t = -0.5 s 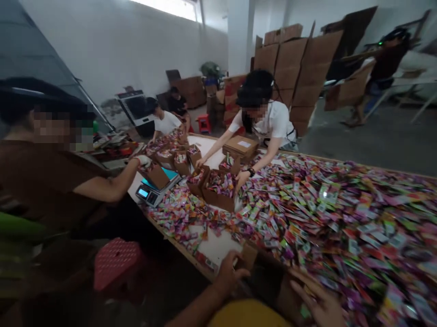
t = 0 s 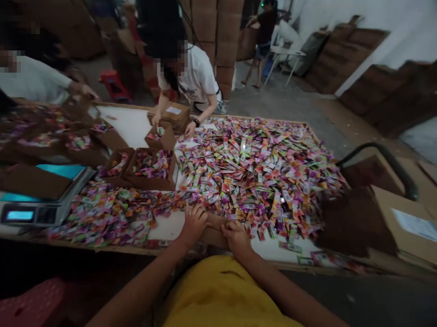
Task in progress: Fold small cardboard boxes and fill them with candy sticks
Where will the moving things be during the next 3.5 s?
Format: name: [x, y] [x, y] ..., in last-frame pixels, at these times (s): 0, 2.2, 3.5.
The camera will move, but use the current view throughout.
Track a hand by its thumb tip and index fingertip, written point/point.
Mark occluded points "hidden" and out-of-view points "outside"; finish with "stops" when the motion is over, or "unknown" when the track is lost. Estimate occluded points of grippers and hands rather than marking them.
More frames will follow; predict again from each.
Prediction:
small cardboard box with white label: [214, 231] [226, 210] [219, 215]
left hand: [209, 221]/[208, 216] [216, 218]/[209, 213] [203, 212]/[205, 205]
right hand: [223, 231]/[219, 229] [245, 189]/[245, 175] [210, 210]/[208, 205]

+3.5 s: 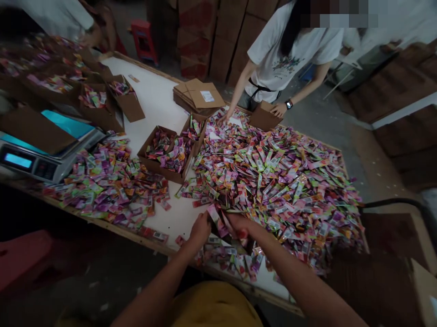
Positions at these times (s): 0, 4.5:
small cardboard box with white label: [426, 292] [323, 277]
left hand: [209, 222]/[212, 213] [313, 247]/[300, 230]

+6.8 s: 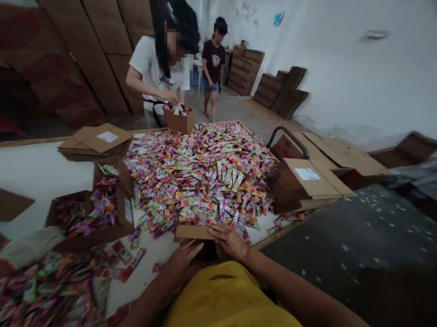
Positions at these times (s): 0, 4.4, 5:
small cardboard box with white label: [201, 243] [184, 249] [199, 248]
handful of colorful candy sticks: hidden [205, 224] [193, 240]
left hand: [198, 262]/[204, 245] [157, 245]/[159, 239] unknown
right hand: [216, 241]/[208, 230] [207, 222]/[208, 222] [199, 249]/[190, 241]

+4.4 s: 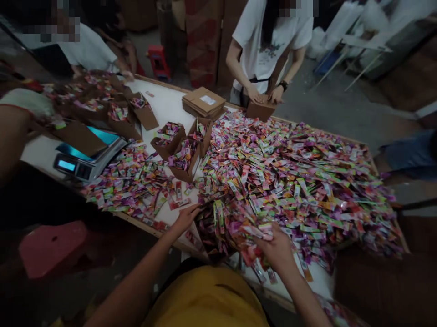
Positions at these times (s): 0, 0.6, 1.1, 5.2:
small cardboard box with white label: [217, 232] [225, 240] [145, 204] hidden
handful of colorful candy sticks: [250, 233] [224, 228] hidden hidden
right hand: [253, 233]/[253, 233] [225, 240]/[221, 226] [144, 205]/[138, 206] [258, 266]/[260, 244]

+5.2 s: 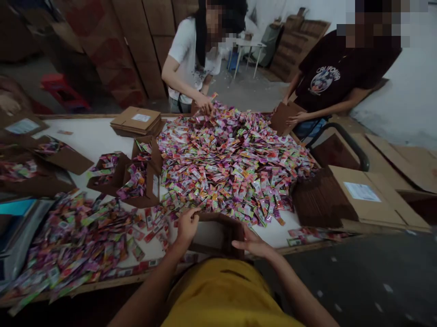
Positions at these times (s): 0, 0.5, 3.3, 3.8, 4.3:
small cardboard box with white label: [217, 234] [217, 240] hidden hidden [181, 244]
left hand: [195, 215]/[201, 210] [210, 232]/[205, 223] unknown
right hand: [239, 240]/[235, 222] [230, 235]/[230, 220] unknown

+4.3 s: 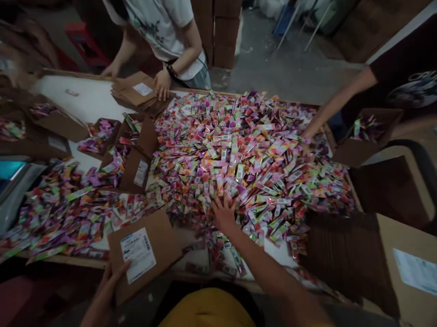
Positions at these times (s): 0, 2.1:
small cardboard box with white label: [145, 252] [175, 231]
left hand: [133, 261]/[124, 257] [175, 246]/[169, 222]
right hand: [213, 215]/[211, 200] [185, 231]/[180, 220]

